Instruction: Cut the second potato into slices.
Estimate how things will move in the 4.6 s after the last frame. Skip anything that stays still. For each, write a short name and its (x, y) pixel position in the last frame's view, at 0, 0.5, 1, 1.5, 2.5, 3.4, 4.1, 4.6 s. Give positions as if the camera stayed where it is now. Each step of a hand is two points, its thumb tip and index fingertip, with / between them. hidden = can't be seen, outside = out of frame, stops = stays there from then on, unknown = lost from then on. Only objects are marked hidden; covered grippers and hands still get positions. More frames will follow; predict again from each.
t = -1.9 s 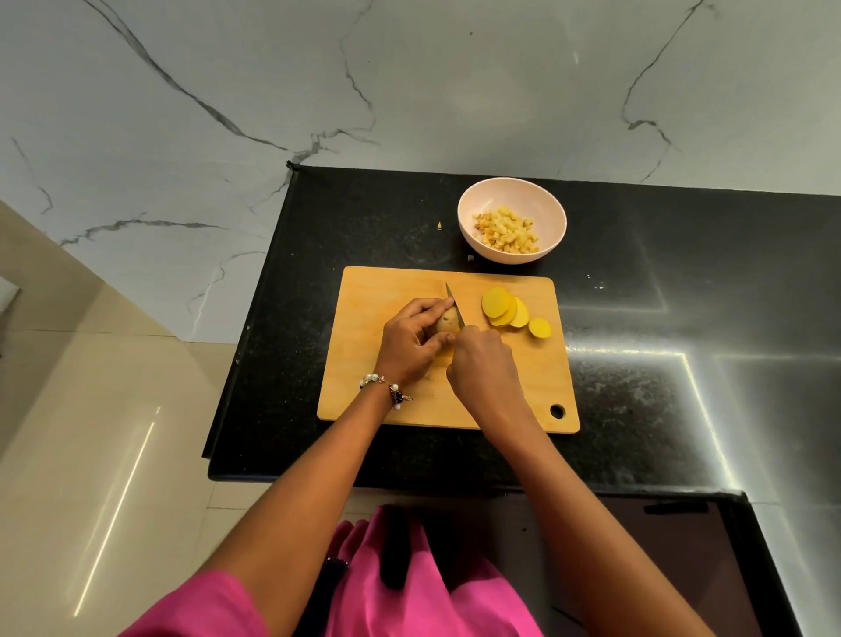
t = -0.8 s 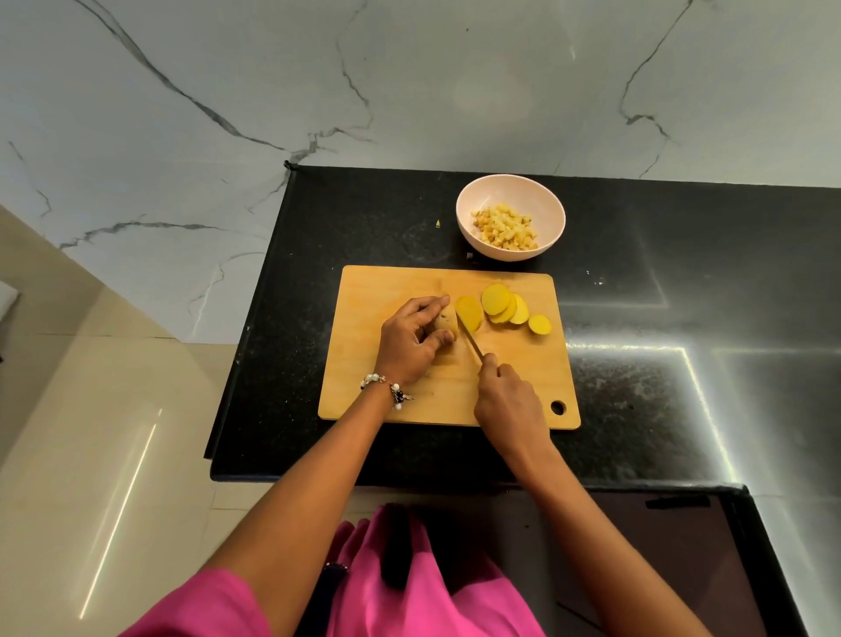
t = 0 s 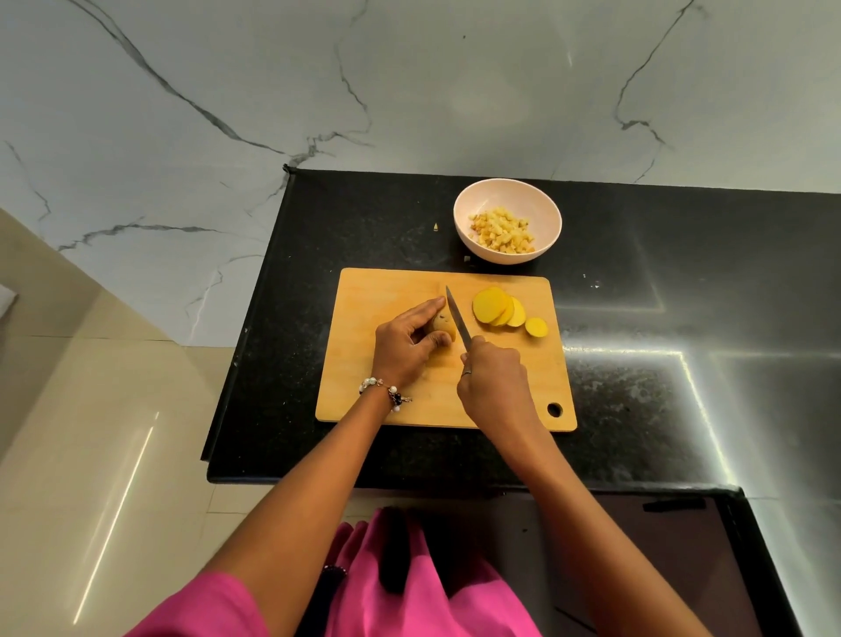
small kitchen knife: (464, 332) (449, 313) (451, 353) (462, 349) (469, 327) (453, 327) (449, 346) (477, 338)
right hand: (467, 358)/(468, 349) (455, 337)/(449, 339) (461, 375)/(454, 372) (476, 375)/(475, 346) (474, 346)/(471, 357) (462, 346)/(456, 340) (454, 364)/(447, 360) (490, 368)/(490, 341)

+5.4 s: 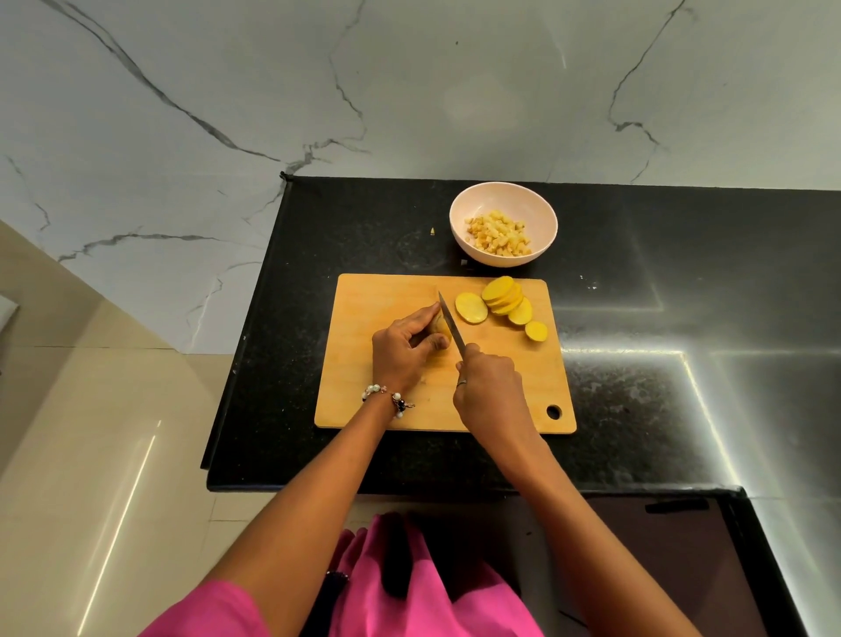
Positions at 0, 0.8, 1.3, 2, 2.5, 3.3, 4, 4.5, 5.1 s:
small kitchen knife: (457, 338) (457, 332) (448, 335) (447, 354) (478, 340) (457, 344) (443, 335) (441, 336) (433, 330)
potato: (438, 327) (437, 326) (437, 325) (435, 325) (430, 328) (429, 340) (421, 322) stops
left hand: (446, 336)/(433, 302) (443, 331)/(431, 304) (438, 330)/(430, 305) (438, 331)/(429, 304) (451, 336)/(436, 303) (445, 356)/(443, 329) (428, 336)/(418, 303) stops
right hand: (467, 364)/(464, 347) (468, 361)/(463, 348) (461, 359)/(454, 358) (464, 384)/(461, 362) (488, 356)/(476, 361) (465, 362)/(454, 358) (448, 353)/(452, 332) (448, 358)/(448, 353) (443, 354)/(440, 346)

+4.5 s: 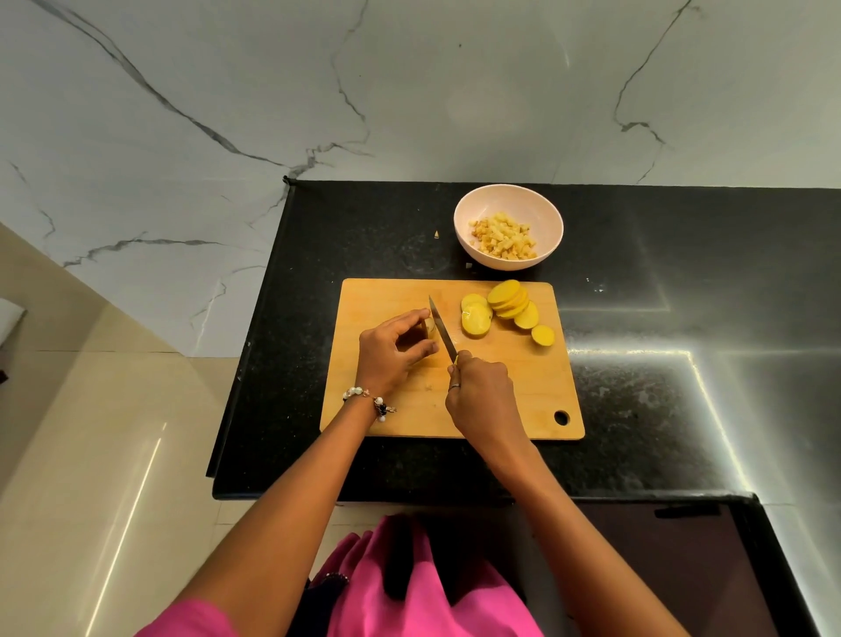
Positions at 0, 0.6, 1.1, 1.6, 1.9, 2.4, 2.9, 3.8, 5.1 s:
small kitchen knife: (447, 341) (439, 336) (462, 343) (443, 341) (438, 332) (432, 335) (442, 363) (483, 338) (447, 363)
right hand: (454, 364)/(454, 358) (449, 360)/(446, 352) (478, 374)/(477, 353) (453, 367)/(450, 362) (449, 355)/(445, 348) (446, 356)/(440, 347) (460, 395)/(457, 368) (490, 355)/(476, 357) (461, 404)/(461, 361)

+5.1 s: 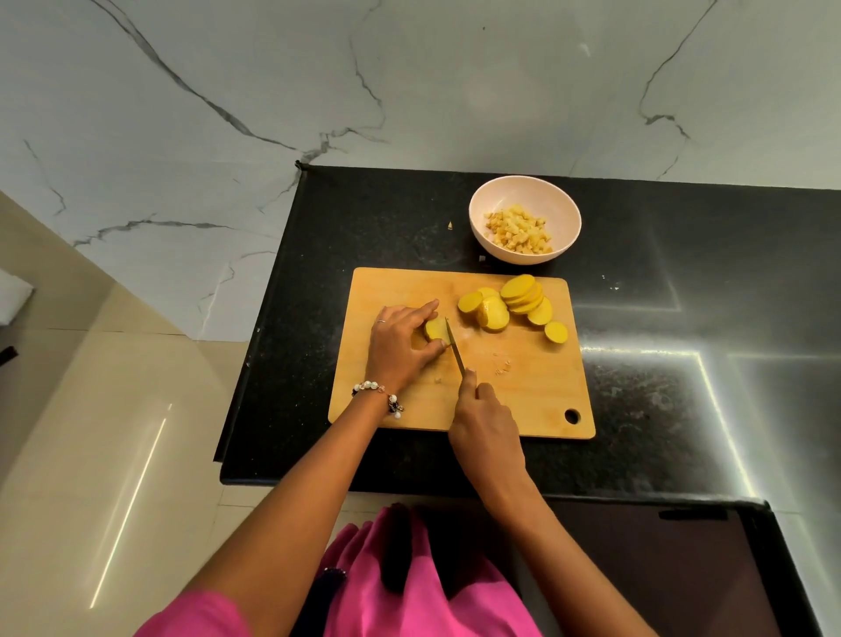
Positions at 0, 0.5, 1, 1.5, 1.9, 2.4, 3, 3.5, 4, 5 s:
small kitchen knife: (459, 357) (452, 340) (457, 366) (443, 337) (452, 373) (440, 338) (463, 354) (476, 342) (468, 346) (456, 340)
left hand: (445, 339)/(433, 299) (442, 340)/(433, 300) (444, 340)/(432, 299) (437, 339)/(425, 297) (439, 339)/(424, 298) (431, 334)/(416, 298) (426, 330)/(416, 302) (451, 327)/(426, 309) (436, 335)/(448, 297) (439, 344)/(427, 309)
right hand: (472, 399)/(473, 355) (467, 373)/(466, 335) (476, 405)/(473, 372) (458, 363)/(456, 335) (471, 414)/(468, 372) (456, 367)/(453, 342) (476, 379)/(471, 375) (485, 372)/(481, 356) (475, 379)/(477, 343) (464, 375)/(467, 338)

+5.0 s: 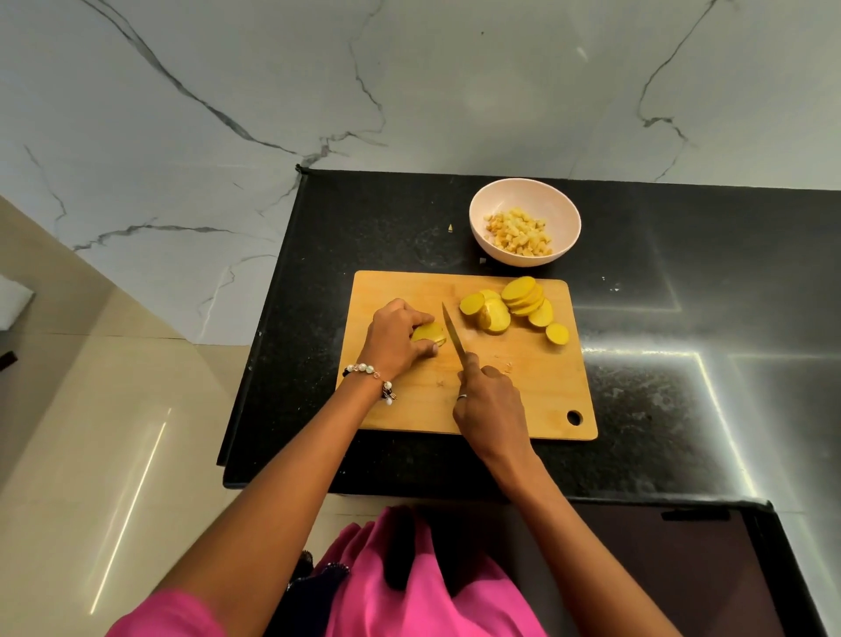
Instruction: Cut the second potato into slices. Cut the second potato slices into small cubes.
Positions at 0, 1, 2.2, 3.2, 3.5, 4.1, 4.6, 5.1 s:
small kitchen knife: (457, 343) (450, 361) (428, 342) (425, 354) (434, 363) (447, 356) (432, 366) (482, 362)
potato: (430, 332) (427, 332) (429, 335) (428, 336) (427, 337) (455, 336) (483, 345) (489, 347)
left hand: (440, 347)/(428, 312) (433, 347)/(424, 316) (419, 340)/(412, 322) (418, 338)/(410, 327) (398, 326)/(397, 317) (391, 318)/(398, 310) (386, 308)/(407, 296) (418, 311)/(430, 297)
right hand: (466, 377)/(469, 340) (469, 405)/(468, 360) (446, 371)/(443, 340) (444, 390)/(440, 351) (447, 404)/(447, 362) (450, 402)/(464, 358) (447, 413)/(450, 365) (493, 406)/(501, 363)

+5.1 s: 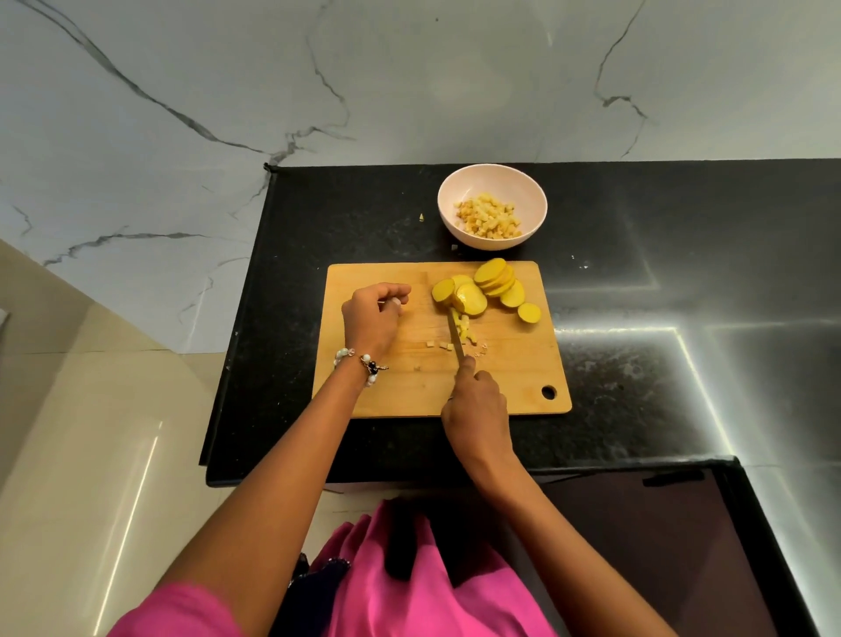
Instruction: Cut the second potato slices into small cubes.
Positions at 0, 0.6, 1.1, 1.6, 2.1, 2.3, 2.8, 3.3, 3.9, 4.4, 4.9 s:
small kitchen knife: (456, 344) (471, 352) (445, 346) (456, 351) (453, 345) (442, 339) (445, 341) (435, 342) (426, 336) (424, 340) (425, 357)
thick round potato slice: (443, 290) (446, 299) (401, 303) (405, 316) (408, 327) (406, 325) (406, 337) (412, 332) stops
left hand: (392, 299)/(403, 285) (455, 312)/(459, 274) (424, 317)/(410, 276) (428, 333)/(414, 289) (428, 344)/(414, 293) (424, 336)/(413, 293) (413, 310)/(411, 309) (420, 339)/(409, 308) (424, 339)/(412, 308) (419, 340)/(409, 307) (417, 337)/(406, 308)
right hand: (469, 386)/(475, 344) (478, 388)/(485, 353) (451, 382)/(459, 344) (460, 379)/(466, 356) (461, 375)/(467, 345) (448, 365)/(455, 336) (449, 362)/(456, 339) (439, 370)/(446, 342) (436, 376)/(440, 337) (437, 385)/(442, 340) (438, 405)/(443, 357)

